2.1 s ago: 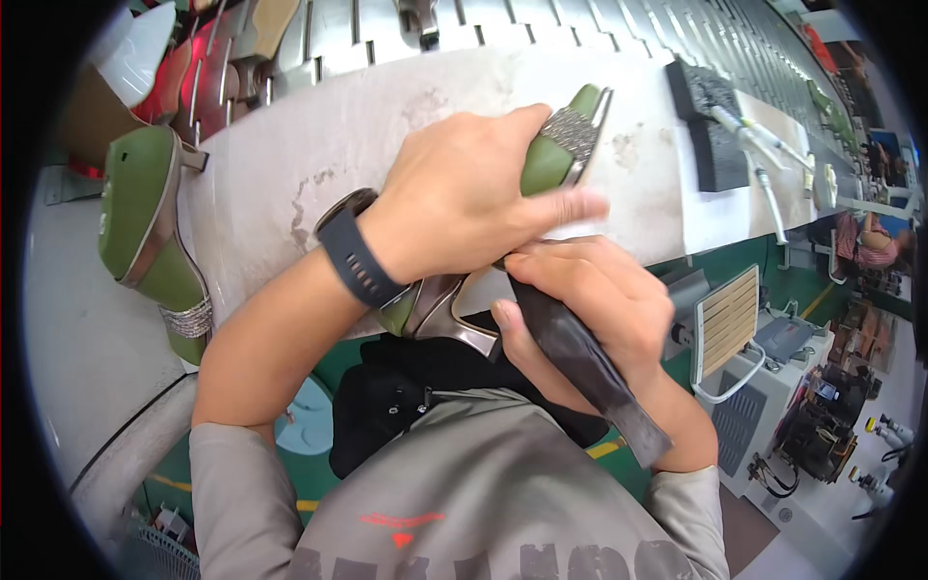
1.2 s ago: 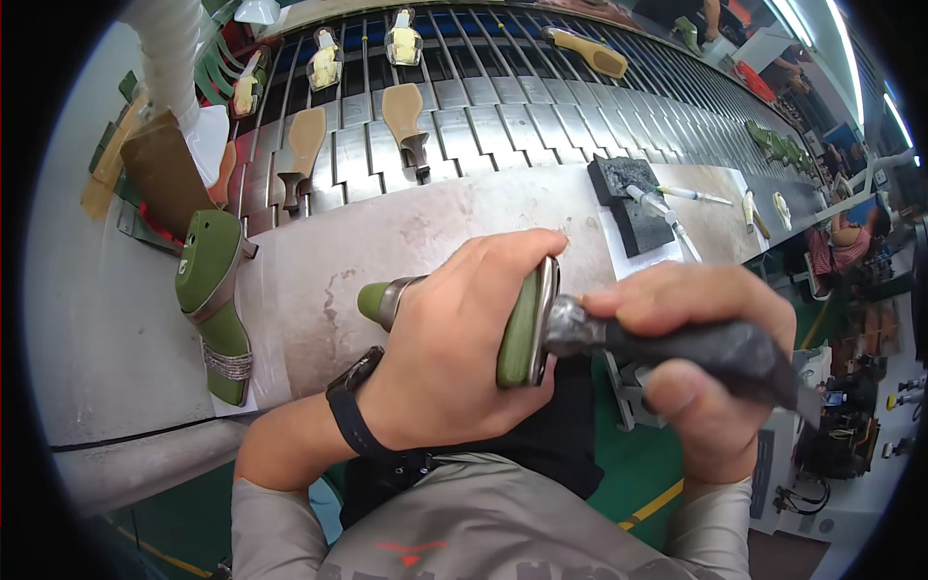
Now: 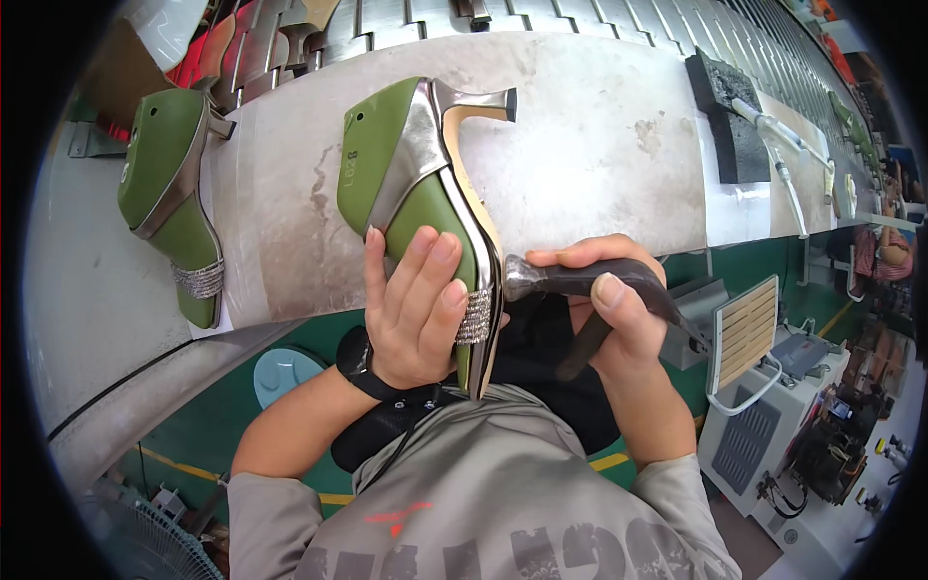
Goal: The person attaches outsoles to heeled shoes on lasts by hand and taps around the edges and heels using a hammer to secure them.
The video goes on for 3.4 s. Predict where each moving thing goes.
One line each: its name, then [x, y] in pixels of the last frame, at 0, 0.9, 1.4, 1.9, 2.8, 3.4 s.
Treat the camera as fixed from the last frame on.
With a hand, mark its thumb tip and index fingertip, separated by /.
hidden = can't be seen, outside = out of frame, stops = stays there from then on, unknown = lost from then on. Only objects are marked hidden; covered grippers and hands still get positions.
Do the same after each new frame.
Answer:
heeled sandal on green last: [428, 210] [424, 213] [427, 215] [430, 208] [447, 245] [443, 255]
dark cobbler's hammer: [606, 293] [605, 378] [620, 409] [640, 258] [623, 188] [590, 177]
left hand: [503, 314]/[454, 274] [469, 299]/[465, 274] [492, 301]/[457, 267] [468, 289]/[465, 269] [491, 340]/[488, 312] [490, 344]/[491, 322]
right hand: [597, 282]/[563, 251] [532, 382]/[548, 323] [556, 422]/[563, 367] [569, 240]/[574, 202] [523, 158]/[516, 167] [560, 86]/[532, 103]

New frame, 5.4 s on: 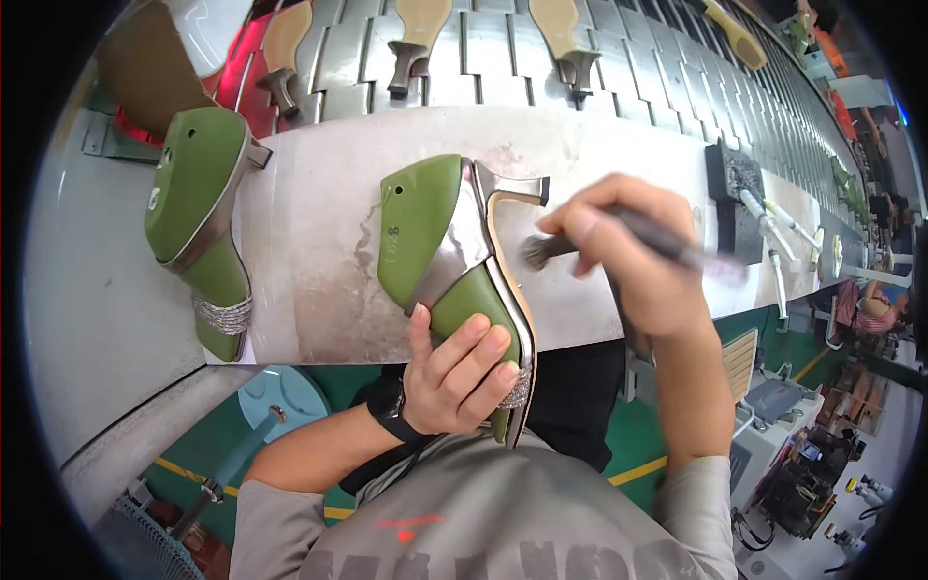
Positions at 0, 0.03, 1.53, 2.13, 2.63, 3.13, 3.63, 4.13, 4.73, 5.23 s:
heeled sandal on green last: [457, 275] [457, 275] [684, 57] stops
dark cobbler's hammer: [631, 244] [643, 260] [718, 349] stops
heeled sandal on green last: hidden hidden outside outside [386, 216] [409, 298] [400, 273] [398, 302] [320, 327] [521, 459]
tan outsole with metallic heel: [560, 39] [560, 39] [585, 25] [668, 46] [591, 178] [666, 212] [552, 201] [556, 223] [532, 363] [543, 504]
left hand: [511, 378]/[509, 364] [512, 379]/[507, 363] outside [529, 12]/outside [341, 320]/[307, 285] [452, 394]/[469, 404] [453, 403]/[469, 396] [431, 410]/[461, 403] [101, 227]/[294, 62] [592, 509]/[664, 286]
right hand: [576, 215]/[574, 213] [576, 227]/[580, 217] [575, 89]/[586, 76] [646, 54]/[635, 29] [552, 221]/[556, 182] [590, 219]/[594, 203] [547, 233]/[553, 276] [561, 297]/[590, 255] [540, 389]/[525, 361] [533, 529]/[495, 506]

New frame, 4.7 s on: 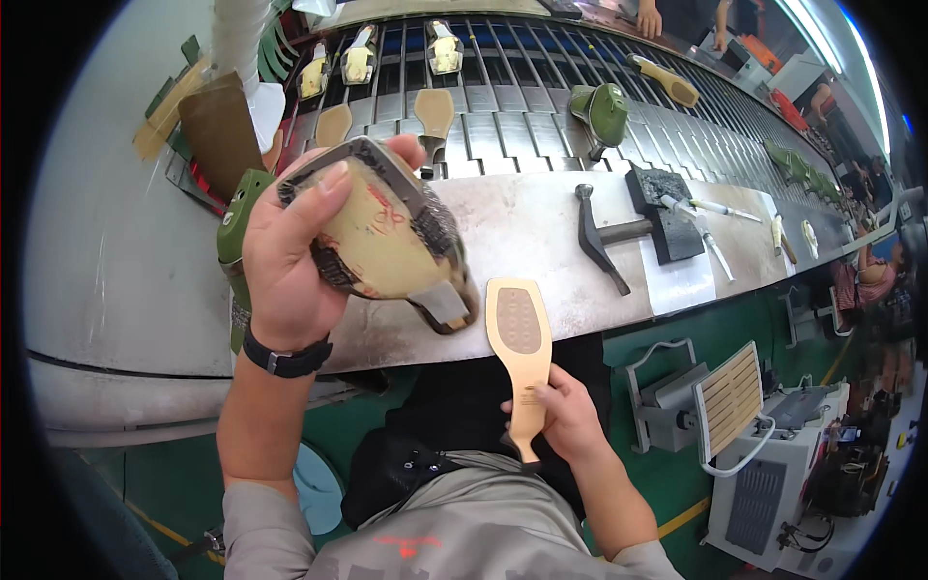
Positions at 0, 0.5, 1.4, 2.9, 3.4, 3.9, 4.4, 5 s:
heeled sandal on green last: [389, 232] [469, 250] [444, 281] [427, 335] [423, 300] [473, 258] [465, 269] [404, 284]
tan outsole with metallic heel: [522, 355] [513, 360] [492, 348] [449, 394] [435, 327] [525, 245] [491, 278] [375, 325]
left hand: [324, 159]/[386, 136] [498, 251]/[508, 181] [488, 371]/[521, 240] [420, 329]/[420, 309] [397, 155]/[421, 218] [447, 136]/[510, 123] [436, 171]/[468, 163] [313, 211]/[321, 211]
right hand: [535, 384]/[521, 366] [512, 396]/[484, 391] [510, 376]/[477, 393] [449, 435]/[449, 422] [465, 367]/[468, 366] [577, 249]/[526, 248] [529, 295]/[501, 306] [440, 357]/[452, 357]

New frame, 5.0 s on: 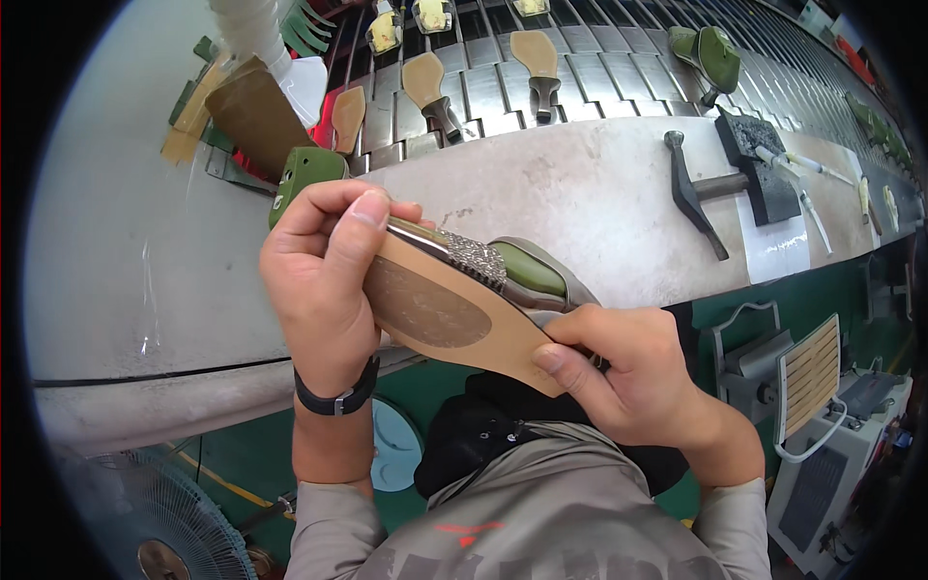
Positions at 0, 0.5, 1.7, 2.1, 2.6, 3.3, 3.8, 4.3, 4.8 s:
heeled sandal on green last: [493, 268] [503, 257] [548, 277] [521, 264] [509, 256] [512, 251] [528, 252] [539, 250] [539, 255]
tan outsole with metallic heel: [461, 319] [457, 302] [579, 292] [549, 286] [528, 283] [536, 268] [559, 261] [573, 264] [569, 258]
left hand: [370, 193]/[382, 190] [356, 174]/[368, 172] [502, 142]/[551, 171] [488, 146]/[554, 180] [449, 142]/[555, 194] [487, 103]/[549, 158] [511, 112]/[561, 141] [527, 104]/[562, 140] [515, 115]/[559, 141]
right hand: [538, 348]/[551, 346] [527, 323]/[560, 328] [632, 351]/[645, 314] [560, 264]/[538, 206] [545, 264]/[541, 228] [542, 201]/[535, 176] [551, 211]/[573, 215] [541, 200]/[584, 208] [563, 239]/[599, 249]

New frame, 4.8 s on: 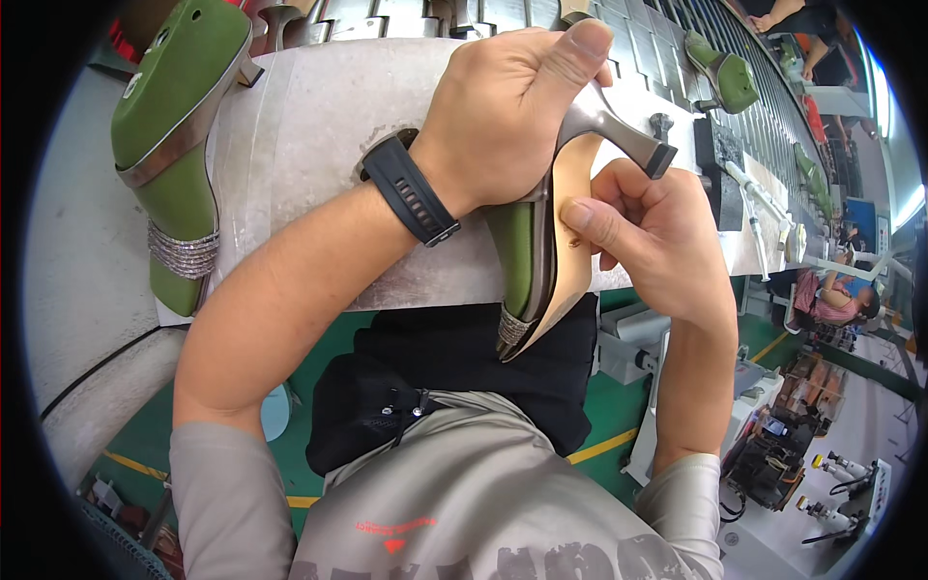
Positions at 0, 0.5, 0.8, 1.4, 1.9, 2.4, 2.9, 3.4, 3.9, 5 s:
dark cobbler's hammer: [663, 130] [663, 130] [663, 130] [663, 130] [663, 130] [663, 130] [663, 130] [663, 130] [663, 130] [745, 280]
heeled sandal on green last: [529, 217] [530, 218] [535, 213] [532, 223] [530, 222] [558, 208] [553, 224] [542, 215] [545, 199] [584, 208]
tan outsole with metallic heel: [571, 232] [570, 234] [576, 231] [521, 282] [514, 283] [537, 273] [549, 280] [541, 267] [548, 261] [607, 232]
left hand: [615, 38]/[595, 85] [610, 33]/[594, 83] [600, 30]/[595, 78] [489, 298]/[527, 208] [505, 326]/[513, 227] [522, 364]/[538, 202] [546, 294]/[562, 164] [528, 260]/[524, 148] [534, 242]/[537, 148] [572, 260]/[640, 141]
right hand: [561, 203]/[587, 223] [548, 188]/[595, 228] [550, 146]/[571, 160] [538, 281]/[562, 184] [542, 284]/[557, 192] [556, 275]/[583, 254] [563, 271]/[585, 248] [571, 257]/[594, 230] [571, 231]/[600, 199] [691, 272]/[686, 237]

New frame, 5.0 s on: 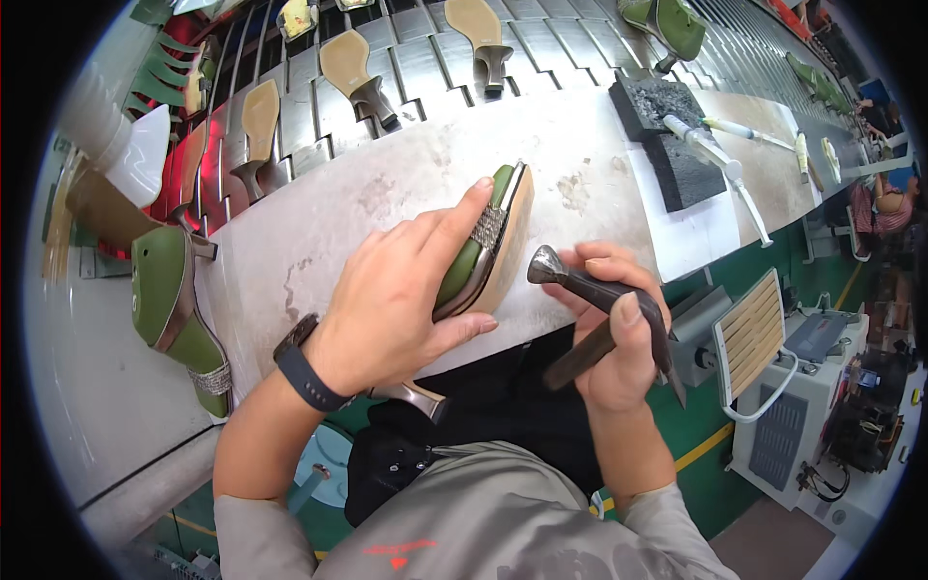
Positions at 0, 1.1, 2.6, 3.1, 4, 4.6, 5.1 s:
dark cobbler's hammer: [609, 309] [595, 272] [487, 407] [463, 419] [601, 328] [599, 163] [613, 289]
heeled sandal on green last: [452, 275] [450, 280] [423, 287] [418, 288] [417, 283] [441, 278] [319, 356]
tan outsole with metallic heel: [490, 287] [478, 297] [420, 336] [421, 332] [441, 312] [468, 289] [371, 353]
left hand: [476, 323]/[481, 178] [458, 326]/[469, 188] [422, 291]/[428, 226] [418, 291]/[421, 228] [453, 305]/[430, 190] [469, 297]/[452, 202] [429, 361]/[362, 218]
right hand: [596, 298]/[589, 253] [529, 254]/[528, 221] [443, 387]/[448, 346] [415, 414]/[415, 371] [535, 324]/[575, 258] [540, 137]/[537, 137] [566, 289]/[570, 228]

